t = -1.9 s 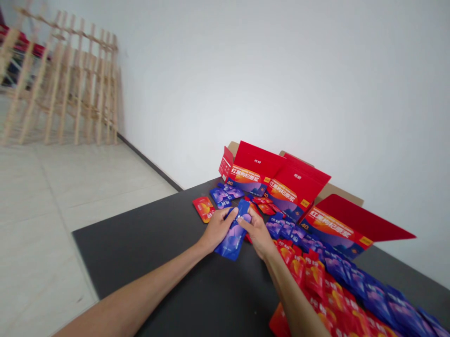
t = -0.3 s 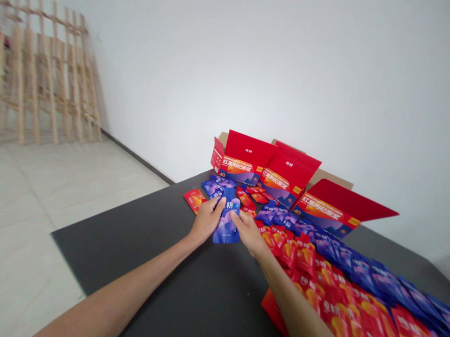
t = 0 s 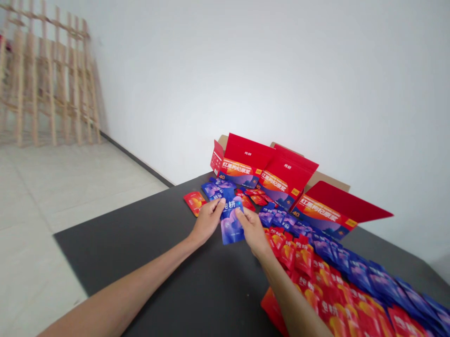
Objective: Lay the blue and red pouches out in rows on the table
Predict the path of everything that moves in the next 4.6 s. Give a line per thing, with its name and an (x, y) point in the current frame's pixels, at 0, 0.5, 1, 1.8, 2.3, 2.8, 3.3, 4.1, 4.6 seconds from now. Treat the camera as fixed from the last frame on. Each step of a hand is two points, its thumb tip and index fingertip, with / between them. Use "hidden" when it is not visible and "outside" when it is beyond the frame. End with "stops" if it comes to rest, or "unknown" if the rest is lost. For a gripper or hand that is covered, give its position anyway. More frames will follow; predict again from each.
blue pouch: (231, 219) (349, 236) (352, 266) hidden hidden hidden hidden hidden hidden
blue pouch: (212, 191) (212, 191) (212, 191) (212, 191) (212, 191) (219, 193) (234, 231) (239, 246) (239, 241)
left hand: (225, 200)/(223, 215) (240, 215)/(239, 211) (240, 217)/(240, 210) (226, 207)/(228, 199) (204, 195)/(206, 188) (210, 198)/(213, 189) (244, 222)/(244, 218) (245, 225)/(244, 231) (245, 224)/(243, 231)
right hand: (237, 211)/(236, 221) (347, 230)/(343, 232) (352, 254)/(357, 254) (273, 214)/(270, 213) (212, 200)/(224, 191) (222, 194)/(223, 197) (238, 217)/(240, 219) (251, 229)/(246, 245) (250, 230)/(243, 237)

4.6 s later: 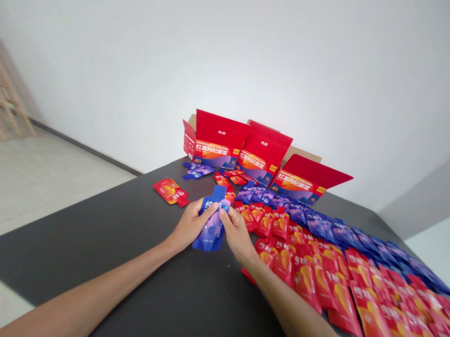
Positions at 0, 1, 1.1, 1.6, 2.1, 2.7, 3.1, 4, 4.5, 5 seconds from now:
blue pouch: (212, 222) (215, 214) (215, 214) (213, 224) (214, 226) (228, 222) (220, 206) (227, 196) (233, 201) (223, 212)
left hand: (218, 204)/(218, 212) (216, 202)/(214, 214) (216, 203)/(214, 215) (221, 207)/(217, 214) (223, 208)/(219, 215) (233, 240)/(228, 239) (221, 207)/(216, 219) (220, 208)/(215, 224) (225, 215)/(216, 232) (219, 204)/(217, 217)
right hand: (223, 210)/(217, 217) (209, 229)/(208, 225) (210, 229)/(209, 228) (219, 216)/(218, 224) (225, 211)/(225, 219) (239, 202)/(239, 214) (225, 212)/(221, 222) (234, 205)/(231, 222) (239, 202)/(234, 215) (229, 209)/(227, 221)

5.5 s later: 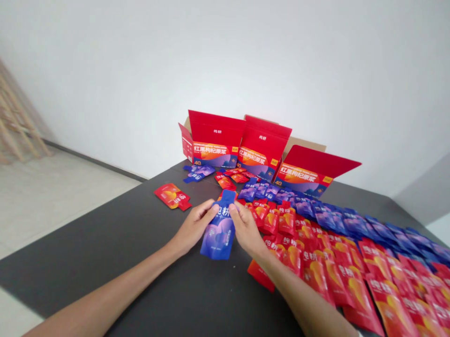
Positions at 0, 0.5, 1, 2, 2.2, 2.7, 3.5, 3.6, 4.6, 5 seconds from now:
blue pouch: (220, 228) (213, 236) (224, 236) (299, 208) (308, 205) (316, 210) hidden hidden hidden hidden
blue pouch: (198, 174) (198, 174) (198, 174) (198, 174) (198, 174) (198, 174) (198, 174) (198, 174) (203, 185) (208, 181)
left hand: (220, 207)/(219, 218) (221, 210)/(214, 222) (229, 221)/(226, 228) (227, 218)/(226, 222) (227, 220)/(227, 224) (226, 225)/(230, 222) (210, 205)/(214, 200) (206, 201)/(211, 196) (194, 206)/(202, 190) (193, 207)/(202, 190)

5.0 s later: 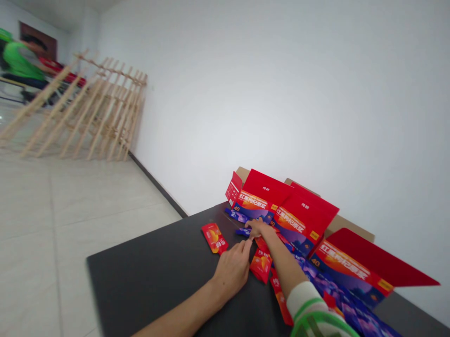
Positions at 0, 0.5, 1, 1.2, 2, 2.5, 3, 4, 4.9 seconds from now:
blue pouch: (245, 231) (255, 227) (266, 255) (272, 268) (286, 297) (284, 287) (291, 286) (323, 310) (327, 285)
left hand: (243, 261)/(253, 245) (252, 249)/(250, 231) (263, 261)/(266, 245) (269, 259)/(270, 265) (269, 262)/(267, 274) (264, 256)/(261, 268) (261, 253)/(258, 265) (267, 264)/(262, 279) (272, 275)/(265, 295)
right hand: (250, 241)/(246, 229) (253, 219)/(255, 224) (265, 250)/(263, 255) (271, 257)/(272, 250) (273, 267)/(265, 268) (254, 283)/(250, 291) (246, 306)/(246, 310) (270, 271)/(265, 273) (302, 252)/(295, 258)

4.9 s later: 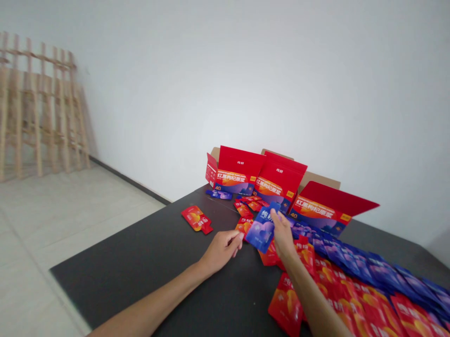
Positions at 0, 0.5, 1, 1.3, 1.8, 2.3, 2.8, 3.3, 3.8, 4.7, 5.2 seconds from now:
blue pouch: (263, 228) (262, 222) (262, 219) (268, 221) stops
red pouch: (243, 227) (243, 227) (243, 227) (243, 227) (242, 231) (238, 236) (228, 248) (237, 251) (244, 253) (238, 245) (236, 242)
left hand: (244, 235)/(241, 252) (247, 249)/(246, 246) (240, 246)/(244, 242) (237, 242)/(240, 239) (233, 237)/(236, 234) (234, 228)/(235, 226) (240, 227)/(239, 231) (245, 234)/(240, 241) (251, 242)/(248, 250) (242, 231)/(236, 244) (237, 230)/(233, 243)

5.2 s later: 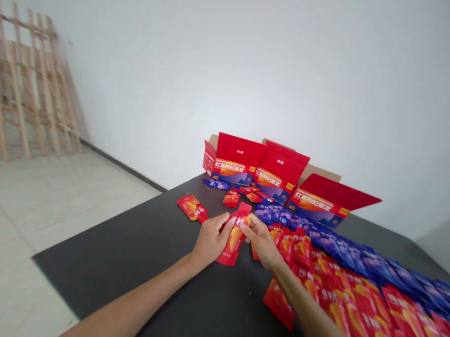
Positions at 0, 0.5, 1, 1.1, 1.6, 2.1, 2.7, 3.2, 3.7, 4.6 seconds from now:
red pouch: (234, 236) (232, 229) (231, 230) (232, 230) (256, 213) (262, 210) (430, 315) outside hidden hidden
left hand: (234, 221)/(229, 234) (229, 213)/(232, 218) (229, 212)/(231, 217) (230, 212)/(232, 218) (232, 216)/(233, 225) (235, 228)/(239, 223) stops
right hand: (242, 224)/(242, 228) (233, 237)/(237, 255) (232, 252)/(227, 252) (233, 241)/(230, 247) (264, 210)/(265, 219) (264, 204)/(266, 213) (422, 301)/(422, 316) outside (342, 285)/(347, 293) unknown

